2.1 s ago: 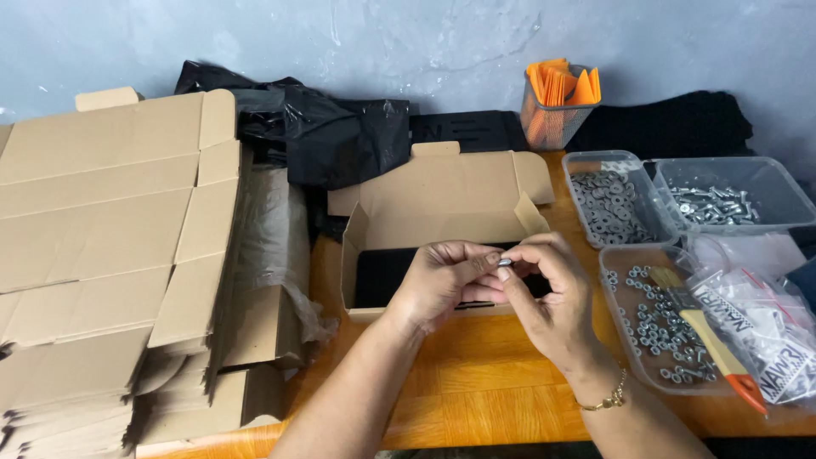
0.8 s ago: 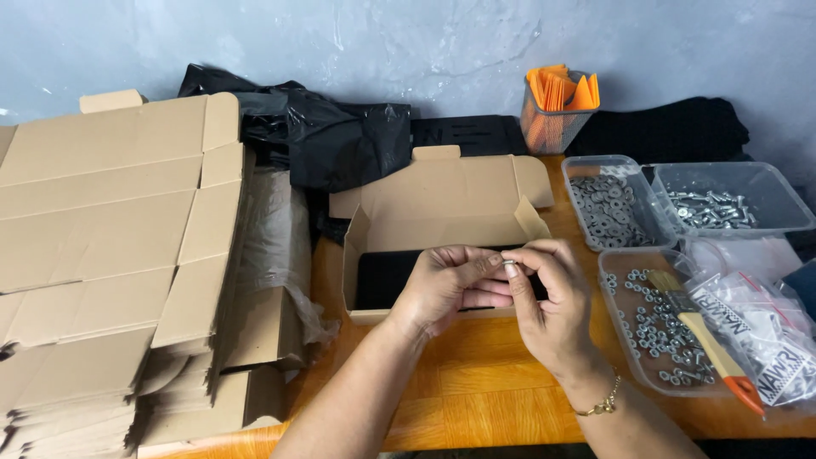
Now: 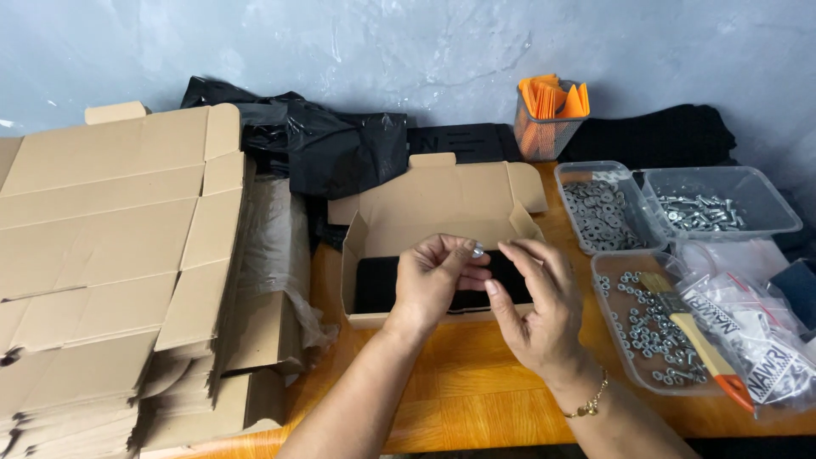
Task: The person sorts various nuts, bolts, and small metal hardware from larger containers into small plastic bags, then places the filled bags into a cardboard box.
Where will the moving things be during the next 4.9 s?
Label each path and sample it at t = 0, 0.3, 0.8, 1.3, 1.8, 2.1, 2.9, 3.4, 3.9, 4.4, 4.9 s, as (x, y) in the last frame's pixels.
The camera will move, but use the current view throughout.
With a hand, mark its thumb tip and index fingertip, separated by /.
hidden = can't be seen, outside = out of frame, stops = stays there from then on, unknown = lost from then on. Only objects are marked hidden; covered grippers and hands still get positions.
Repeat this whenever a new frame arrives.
silver bolt with washer: (478, 251) (473, 247) (495, 265) (496, 265) (498, 268) (497, 273) (503, 268) (495, 267) (487, 260) stops
left hand: (471, 243)/(478, 250) (468, 240)/(472, 245) (488, 255)/(490, 265) (494, 261)/(495, 271) (492, 258)/(497, 275) (496, 258)/(497, 276) (496, 263)/(502, 270) (493, 263)/(494, 264) (481, 261)/(485, 263) (480, 260)/(481, 263) (480, 261)/(478, 268)
right hand: (490, 280)/(499, 243) (472, 291)/(486, 242) (497, 271)/(497, 253) (500, 269)/(501, 264) (502, 269)/(502, 263) (499, 274)/(498, 268) (507, 269)/(502, 260) (500, 270)/(498, 251) (615, 311)/(612, 283) (644, 344)/(628, 330) (631, 349)/(627, 319)

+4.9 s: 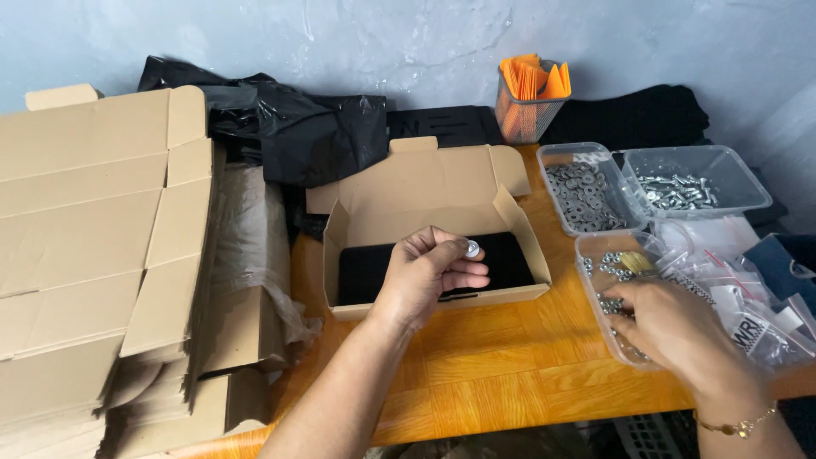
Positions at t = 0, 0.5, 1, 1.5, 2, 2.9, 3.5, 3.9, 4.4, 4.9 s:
silver bolt with washer: (472, 249) (471, 248) (468, 246) (471, 247) (452, 238) hidden hidden hidden hidden (449, 234)
left hand: (466, 245)/(465, 252) (464, 244)/(463, 251) (463, 241)/(463, 248) (467, 244)/(466, 250) (453, 236)/(456, 240) (453, 237)/(456, 231) (445, 234)/(448, 226) (445, 232)/(448, 227) (441, 235)/(444, 231) (439, 230)/(442, 225)
right hand: (615, 326)/(610, 297) (615, 314)/(617, 317) (644, 322)/(612, 309) (573, 295)/(574, 277) (455, 240)/(445, 230) (463, 240)/(453, 231) (463, 239)/(454, 236) (460, 238)/(451, 231) (458, 240)/(448, 234) (465, 235)/(457, 226)

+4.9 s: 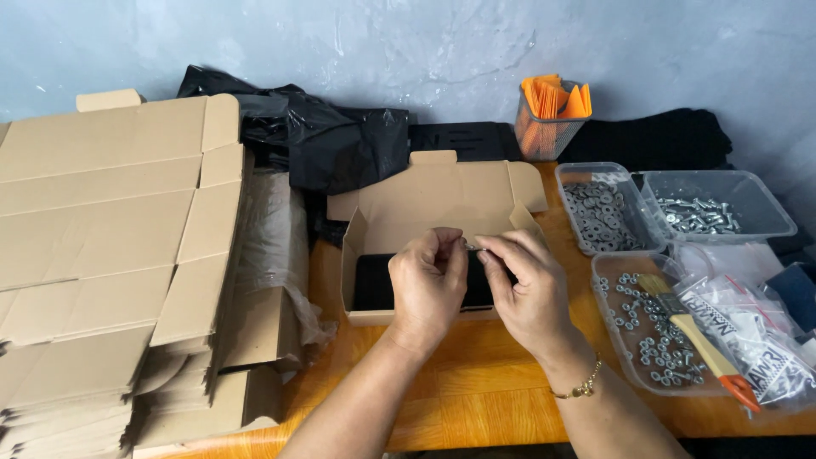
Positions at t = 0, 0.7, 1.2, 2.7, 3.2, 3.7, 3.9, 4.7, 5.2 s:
left hand: (457, 242)/(460, 236) (464, 244)/(467, 238) (467, 244)/(471, 239) (472, 247)/(476, 244) (468, 245)/(473, 244) (466, 245)/(470, 242) (467, 245)/(471, 243) (471, 248)/(474, 243) (474, 252)/(475, 246)

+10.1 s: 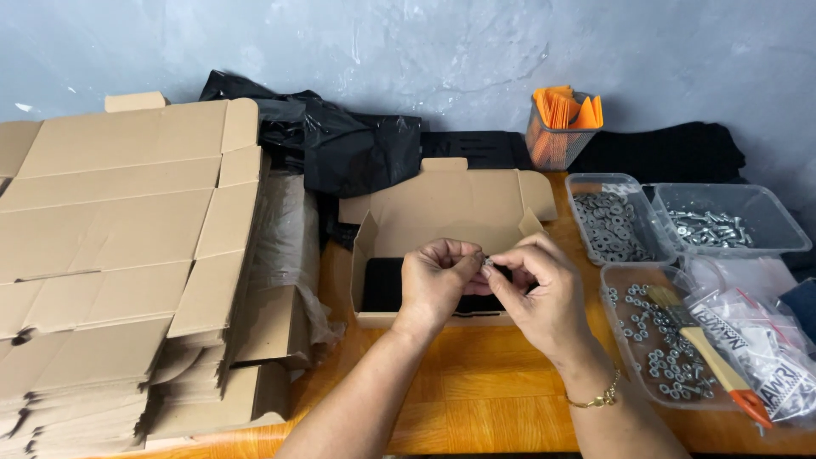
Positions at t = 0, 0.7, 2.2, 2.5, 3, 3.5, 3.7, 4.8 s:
right hand: (490, 266)/(493, 256) (489, 269)/(482, 254) (486, 270)/(489, 253) (488, 267)/(490, 256) (485, 269)/(488, 254) (491, 267)/(485, 255) (490, 263)/(494, 257) (501, 252)/(498, 248)

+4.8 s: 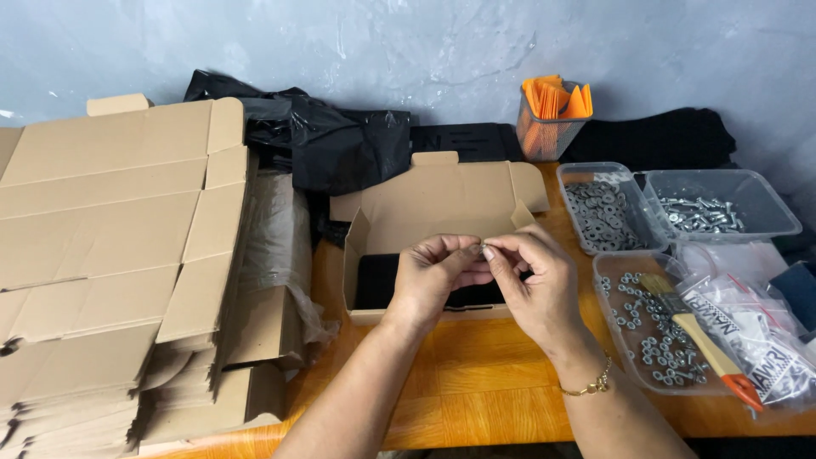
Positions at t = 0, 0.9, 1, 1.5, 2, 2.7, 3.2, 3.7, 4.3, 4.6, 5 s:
right hand: (489, 245)/(486, 242) (492, 247)/(486, 241) (491, 248)/(485, 244) (484, 251)/(485, 243) (482, 255)/(482, 249) (477, 256)/(481, 248) (477, 262)/(474, 253) (478, 260)/(478, 254) (477, 263)/(482, 250) (481, 264)/(481, 254) (484, 266)/(476, 256)

